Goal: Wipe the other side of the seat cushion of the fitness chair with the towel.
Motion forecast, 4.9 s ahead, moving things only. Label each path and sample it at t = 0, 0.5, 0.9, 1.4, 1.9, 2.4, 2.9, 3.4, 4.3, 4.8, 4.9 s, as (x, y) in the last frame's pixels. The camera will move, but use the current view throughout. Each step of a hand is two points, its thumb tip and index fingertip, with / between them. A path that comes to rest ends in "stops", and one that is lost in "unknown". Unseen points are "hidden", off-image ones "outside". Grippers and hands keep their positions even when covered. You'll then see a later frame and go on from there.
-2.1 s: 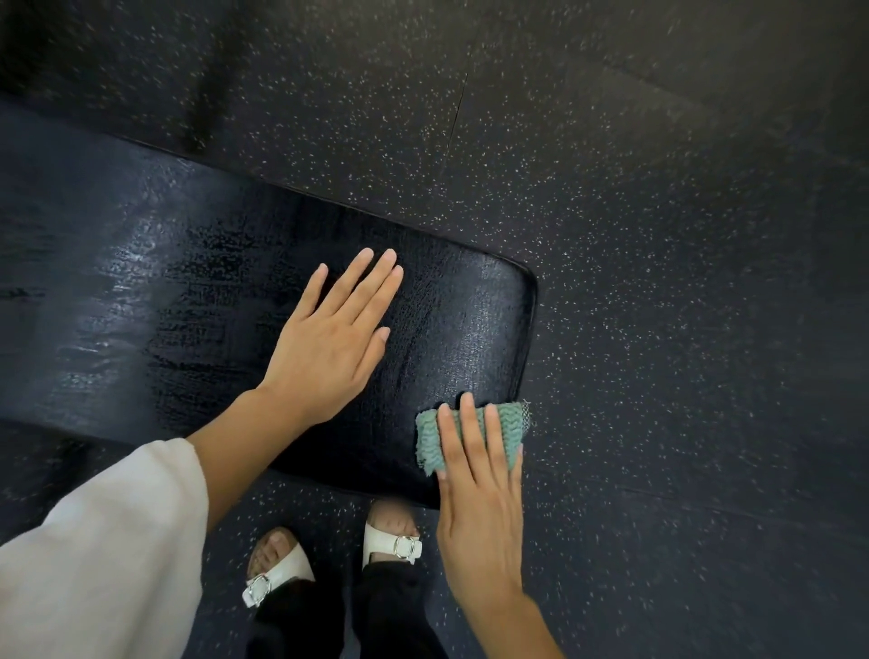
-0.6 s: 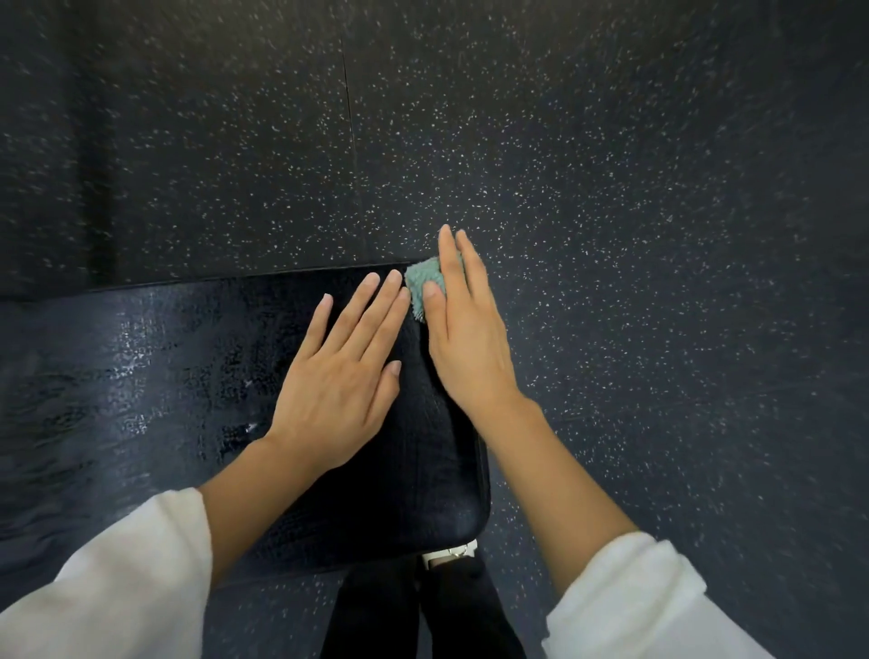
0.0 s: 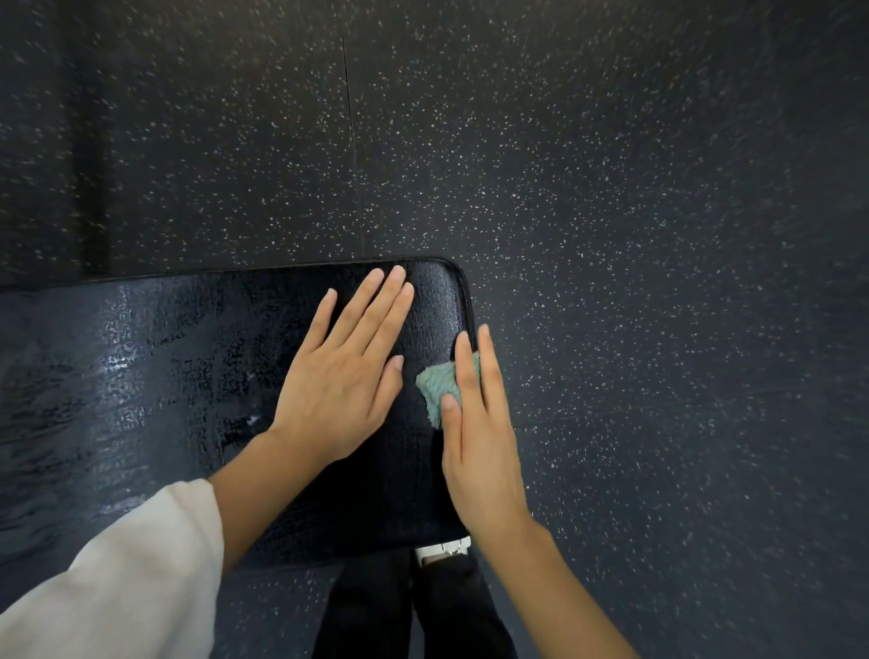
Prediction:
small teal towel: (445, 389) (439, 316) (460, 472) (450, 408) (442, 423) (429, 287) (367, 262) (329, 284) (312, 293) (126, 307) (184, 299)
left hand: (397, 350)/(400, 285) (397, 350)/(400, 284) (395, 349)/(399, 285) (365, 377)/(365, 312) (337, 384)/(330, 318) (330, 373)/(319, 305) (294, 339)/(257, 286) (261, 326)/(202, 295) (135, 333)/(71, 298) (100, 343)/(35, 309) (99, 342)/(32, 308)
right hand: (451, 392)/(460, 330) (449, 320)/(452, 268) (453, 485)/(465, 424) (459, 415)/(470, 357) (450, 424)/(465, 365) (419, 302)/(423, 250) (350, 293)/(323, 246) (324, 296)/(318, 239) (317, 291)/(294, 254) (132, 305)/(102, 262) (195, 300)/(158, 256)

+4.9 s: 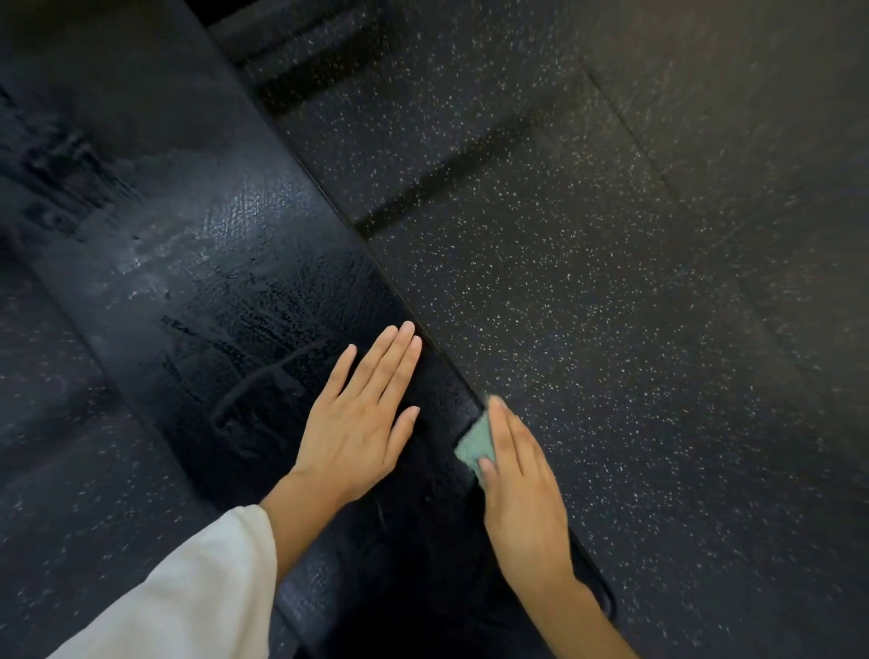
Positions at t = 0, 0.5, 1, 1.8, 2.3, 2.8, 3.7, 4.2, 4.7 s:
small teal towel: (478, 444) (440, 383) (470, 427) (358, 272) (393, 323) (324, 235) (258, 145) (295, 201) (231, 109)
left hand: (410, 399)/(407, 336) (408, 398)/(404, 334) (372, 371)/(372, 311) (266, 271)/(262, 211) (267, 272)/(264, 212) (267, 275)/(267, 214) (271, 279)/(267, 216) (272, 279)/(268, 218) (182, 183)/(170, 123)
right hand: (485, 459)/(493, 399) (446, 389)/(446, 334) (475, 441)/(474, 382) (364, 280)/(370, 229) (397, 327)/(409, 280) (329, 245)/(338, 193) (269, 156)/(259, 96) (308, 216)/(295, 155) (244, 121)/(234, 59)

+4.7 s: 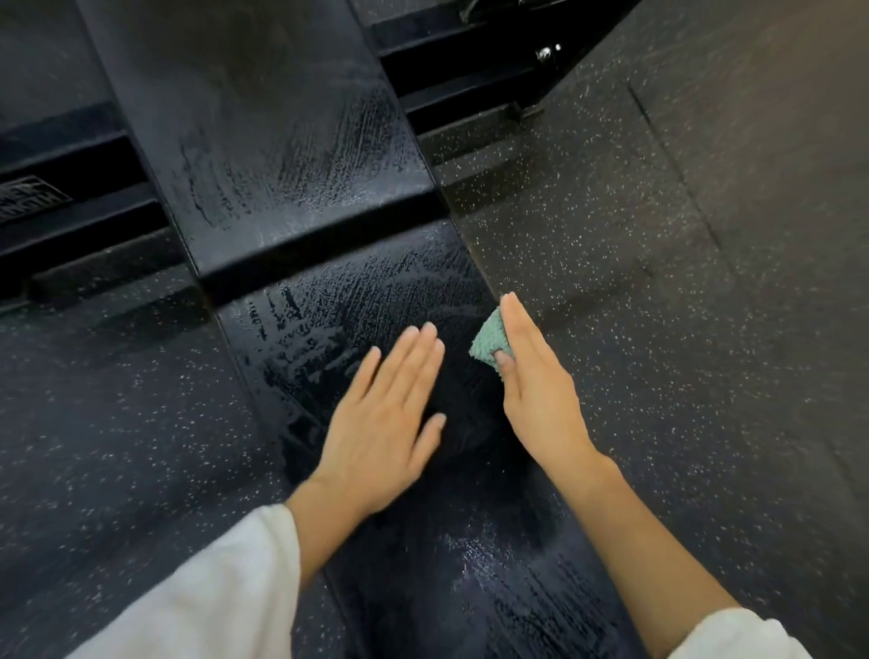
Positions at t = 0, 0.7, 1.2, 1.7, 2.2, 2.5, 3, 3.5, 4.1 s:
small teal towel: (490, 338) (523, 397) (457, 269) (513, 370) (462, 277) (443, 246) (461, 275) (397, 161) (427, 214)
left hand: (437, 409)/(430, 343) (392, 294)/(381, 225) (393, 295)/(382, 226) (389, 287)/(382, 224) (388, 286)/(383, 221) (386, 287)/(381, 223) (387, 288)/(382, 224) (357, 231)/(361, 168) (349, 180)/(356, 120)
right hand: (501, 352)/(504, 295) (532, 413)/(535, 354) (467, 279)/(471, 223) (520, 393)/(523, 325) (472, 287)/(477, 232) (453, 259)/(458, 201) (467, 287)/(473, 234) (403, 163)/(421, 122) (432, 214)/(445, 176)

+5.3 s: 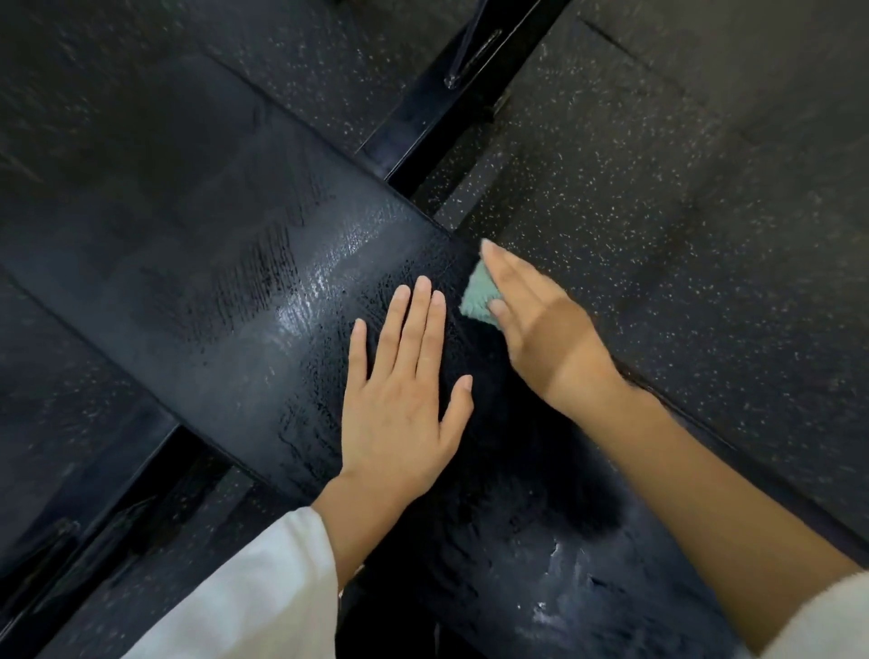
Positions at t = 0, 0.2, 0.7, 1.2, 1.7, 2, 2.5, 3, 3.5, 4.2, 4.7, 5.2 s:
small teal towel: (481, 295) (407, 234) (438, 259) (373, 197) (318, 151) (418, 227) (304, 134) (314, 142) (227, 76) (238, 109) (219, 99) (217, 259)
left hand: (460, 370)/(430, 296) (456, 375)/(427, 297) (431, 346)/(400, 265) (409, 335)/(382, 256) (406, 331)/(381, 251) (402, 336)/(384, 248) (319, 311)/(307, 205) (321, 305)/(306, 206) (324, 303)/(307, 205) (304, 301)/(282, 211) (286, 306)/(266, 216) (231, 271)/(120, 165)
right hand: (493, 293)/(486, 239) (416, 234)/(404, 179) (450, 263)/(428, 203) (376, 192)/(358, 137) (323, 154)/(304, 99) (420, 238)/(391, 179) (305, 133)/(289, 81) (320, 149)/(293, 94) (228, 75)/(217, 30) (252, 134)/(216, 86) (231, 126)/(190, 82) (188, 236)/(140, 213)

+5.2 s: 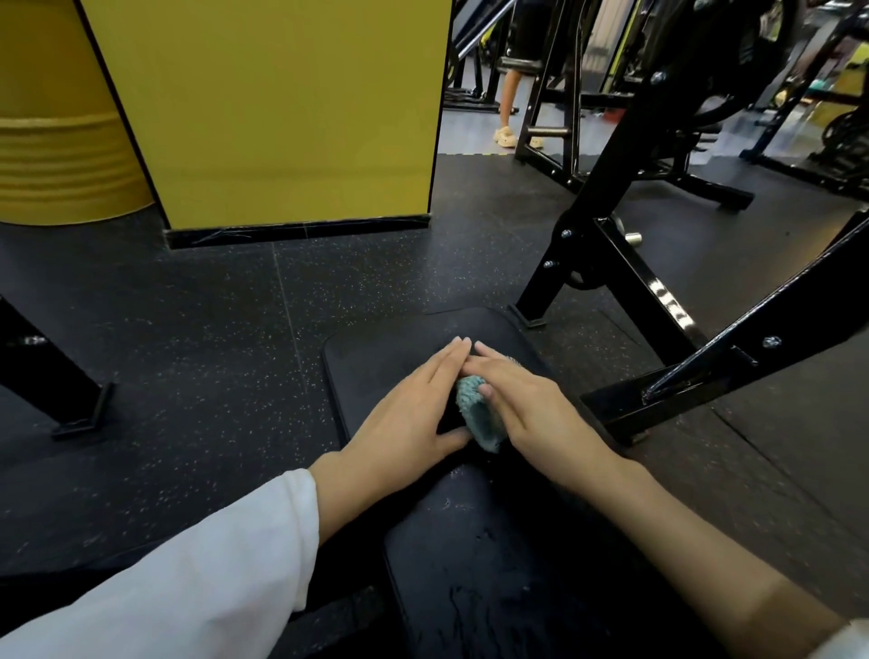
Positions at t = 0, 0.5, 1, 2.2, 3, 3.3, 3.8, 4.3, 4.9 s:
small teal towel: (481, 410) (423, 410) (413, 398) (348, 409) (349, 385) (355, 423) (348, 373) (350, 389) (379, 482)
left hand: (478, 424)/(469, 333) (389, 385)/(415, 335) (450, 428)/(441, 361) (379, 426)/(339, 366) (375, 397)/(356, 344) (385, 442)/(366, 378) (387, 382)/(359, 332) (375, 397)/(356, 348) (410, 499)/(383, 436)
right hand: (482, 385)/(452, 360) (445, 422)/(432, 372) (485, 422)/(467, 377) (459, 435)/(438, 390) (458, 437)/(438, 390) (458, 436)/(436, 389) (458, 434)/(438, 389) (461, 437)/(438, 390) (484, 500)/(462, 442)

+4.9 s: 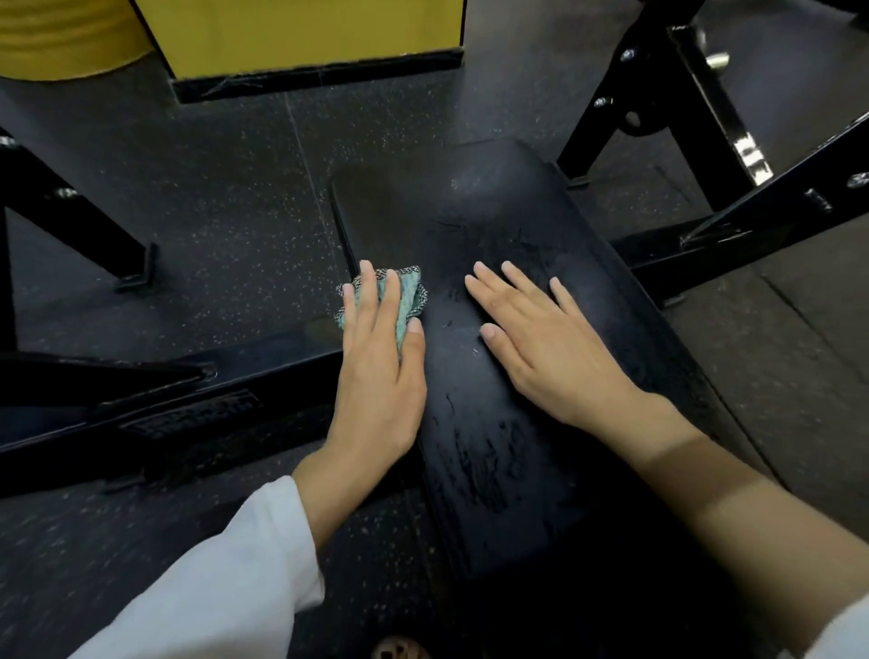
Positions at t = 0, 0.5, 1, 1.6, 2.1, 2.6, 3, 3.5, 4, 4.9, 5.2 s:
small teal towel: (384, 302) (422, 411) (395, 314) (435, 465) (403, 365) (467, 546) (476, 570) (467, 550) outside (477, 589) outside
left hand: (414, 316)/(389, 260) (461, 434)/(425, 364) (415, 324)/(376, 272) (468, 487)/(427, 413) (423, 383)/(376, 333) (503, 570)/(448, 487) (509, 593)/(448, 505) (488, 569)/(428, 490) outside/(486, 642) (527, 611)/(458, 518) outside
right hand: (486, 320)/(471, 271) (520, 423)/(500, 356) (523, 419)/(504, 355) (520, 420)/(503, 355) (522, 417)/(505, 353) (522, 427)/(506, 359) (556, 524)/(528, 443) (581, 598)/(549, 502) (584, 602)/(550, 505) (582, 591)/(548, 501) (584, 590)/(549, 500)

